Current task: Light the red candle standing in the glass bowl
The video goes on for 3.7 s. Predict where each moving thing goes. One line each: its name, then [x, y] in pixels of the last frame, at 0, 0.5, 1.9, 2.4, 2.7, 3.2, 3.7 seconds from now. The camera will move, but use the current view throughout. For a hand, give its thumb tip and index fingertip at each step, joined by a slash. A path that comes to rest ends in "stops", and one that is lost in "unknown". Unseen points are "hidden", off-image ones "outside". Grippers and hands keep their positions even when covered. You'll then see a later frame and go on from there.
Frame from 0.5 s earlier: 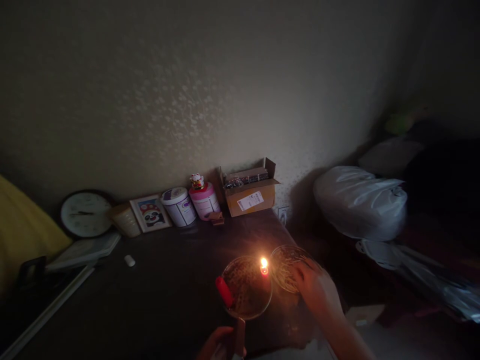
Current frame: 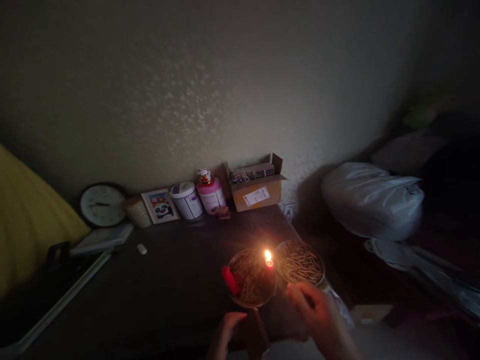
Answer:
small brown matchbox: hidden [255, 324] [257, 322] [261, 320] [258, 334] outside [259, 359]
right hand: [288, 284]/[289, 304] [259, 339]/[252, 324] [265, 309]/[271, 334] [272, 304]/[276, 326] [270, 319]/[269, 326] outside [271, 352]/outside

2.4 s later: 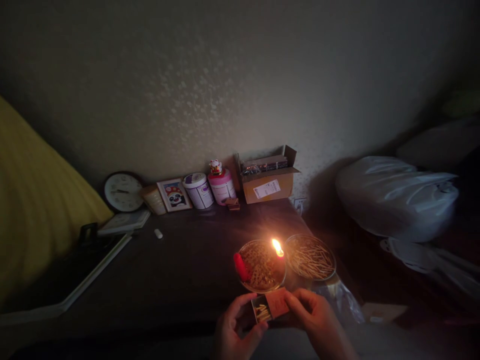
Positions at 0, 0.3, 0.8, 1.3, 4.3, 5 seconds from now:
small brown matchbox: [271, 306] [268, 318] [268, 345] [267, 340] hidden [256, 312]
left hand: [265, 322]/[258, 296] [269, 335]/[267, 307] outside/[281, 342] [273, 357]/[280, 331] unknown
right hand: [282, 292]/[285, 312] [279, 306]/[279, 312] [280, 343]/[279, 353] [279, 335]/[276, 345] [286, 294]/[283, 297] [287, 287]/[284, 292]

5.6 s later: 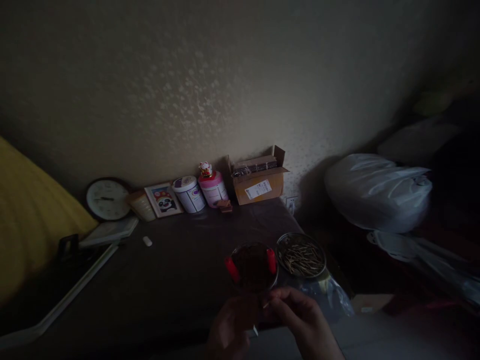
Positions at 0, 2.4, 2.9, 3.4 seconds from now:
right hand: [271, 296]/[269, 303] [283, 300]/[277, 300] [281, 293]/[276, 298] [274, 309]/[267, 319]

